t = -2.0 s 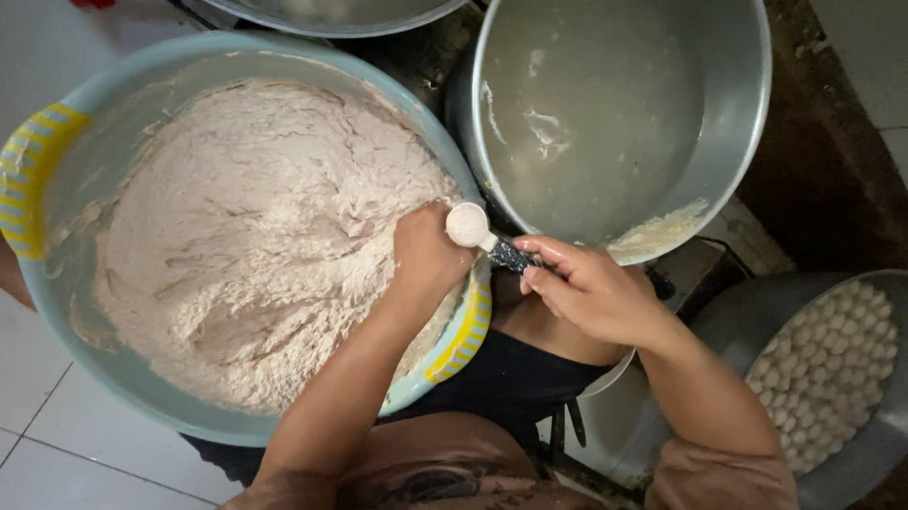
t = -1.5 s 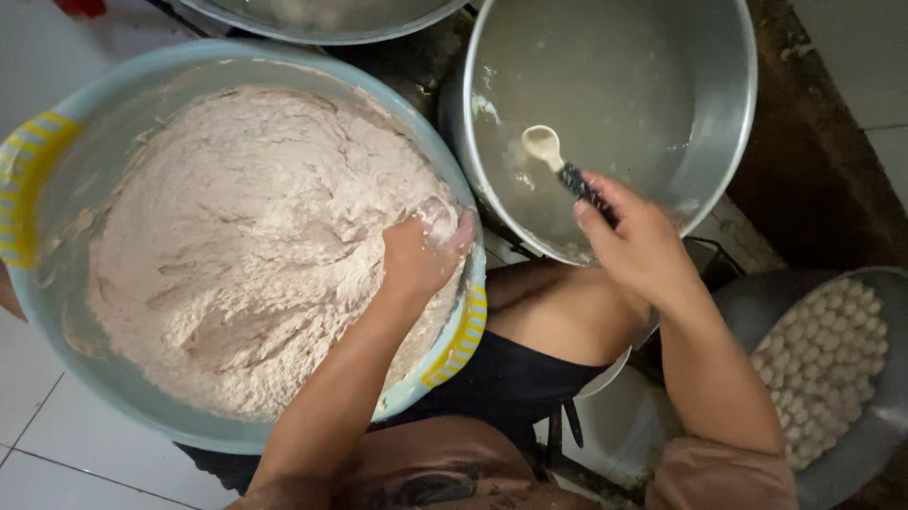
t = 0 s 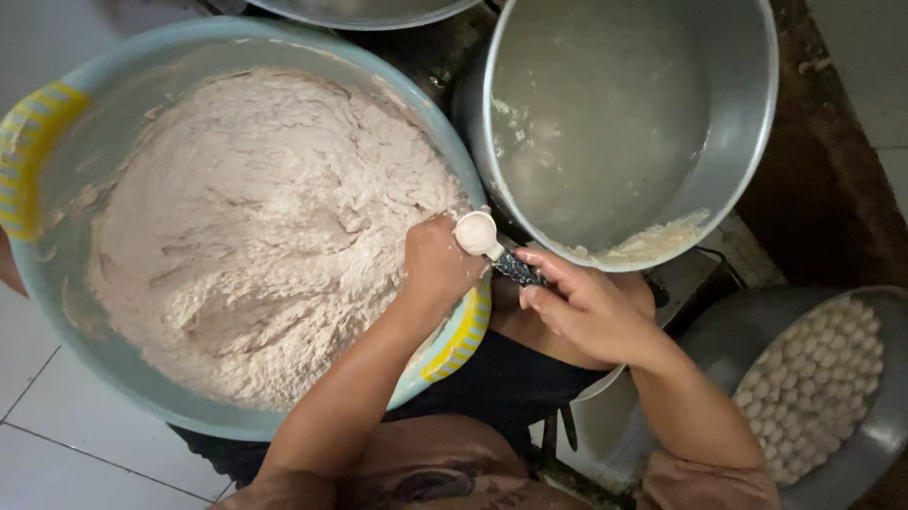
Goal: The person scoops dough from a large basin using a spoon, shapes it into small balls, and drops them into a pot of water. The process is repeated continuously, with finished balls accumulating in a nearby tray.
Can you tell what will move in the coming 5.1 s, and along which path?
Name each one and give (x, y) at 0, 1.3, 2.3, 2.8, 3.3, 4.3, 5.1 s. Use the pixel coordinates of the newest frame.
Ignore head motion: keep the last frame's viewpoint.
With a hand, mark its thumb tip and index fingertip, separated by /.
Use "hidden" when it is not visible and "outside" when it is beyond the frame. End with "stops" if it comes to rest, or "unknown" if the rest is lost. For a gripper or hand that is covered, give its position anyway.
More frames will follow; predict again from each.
white scoop spoon with black handle: (501, 255) (515, 237) (521, 233) (544, 195) (523, 239) (555, 130) (505, 235)
small dough ball: hidden hidden (459, 234) (520, 164) hidden hidden hidden
left hand: (486, 239)/(472, 227) (477, 222)/(458, 211) (486, 223)/(465, 217) (472, 216)/(430, 216) (482, 228)/(465, 223) (465, 217)/(439, 217) (479, 224)/(451, 211)
right hand: (527, 289)/(513, 244) (540, 273)/(533, 230) (549, 269)/(537, 221) (563, 243)/(554, 196) (552, 276)/(538, 229) (565, 167)/(577, 139) (540, 266)/(524, 231)

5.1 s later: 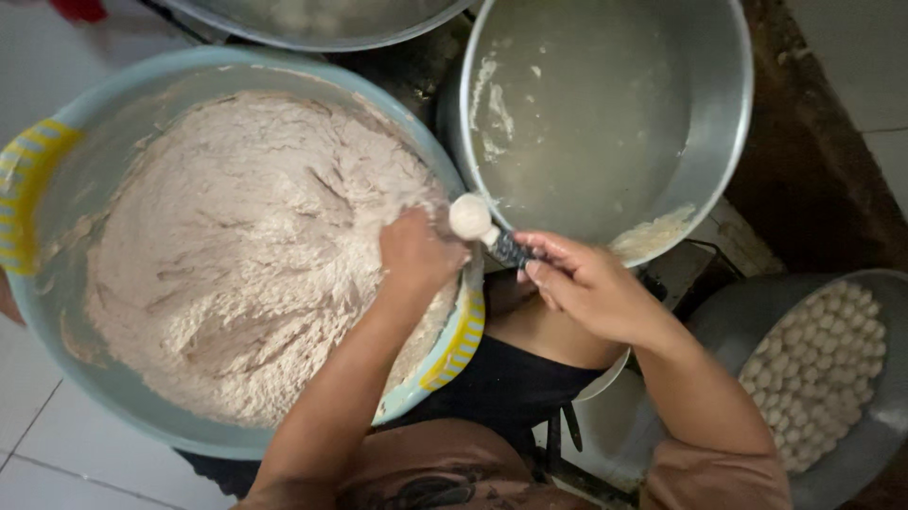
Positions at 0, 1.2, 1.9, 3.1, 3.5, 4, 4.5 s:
white scoop spoon with black handle: (497, 239) (539, 191) (489, 259) (519, 234) (490, 251) (557, 193) (497, 246)
right hand: (532, 269)/(515, 234) (560, 228)/(553, 180) (520, 288)/(498, 252) (556, 260)/(543, 237) (530, 277)/(512, 248) (569, 229)/(564, 200) (538, 275)/(515, 242)

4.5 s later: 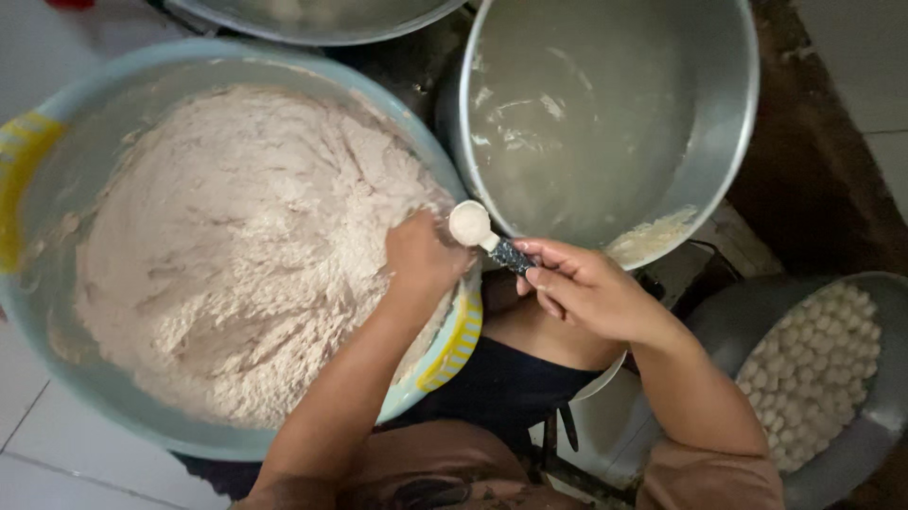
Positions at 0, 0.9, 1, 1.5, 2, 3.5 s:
white scoop spoon with black handle: (495, 245) (489, 260) (487, 257) (553, 134) (451, 226) (415, 253)
left hand: (471, 239)/(442, 225) (473, 243)/(467, 226) (469, 245)/(445, 234) (336, 261)/(345, 229) (301, 259)/(293, 245) (281, 266)/(266, 250)
right hand: (536, 276)/(513, 241) (519, 291)/(503, 247) (516, 291)/(495, 253) (566, 171)/(575, 126) (478, 258)/(468, 221) (456, 290)/(455, 266)

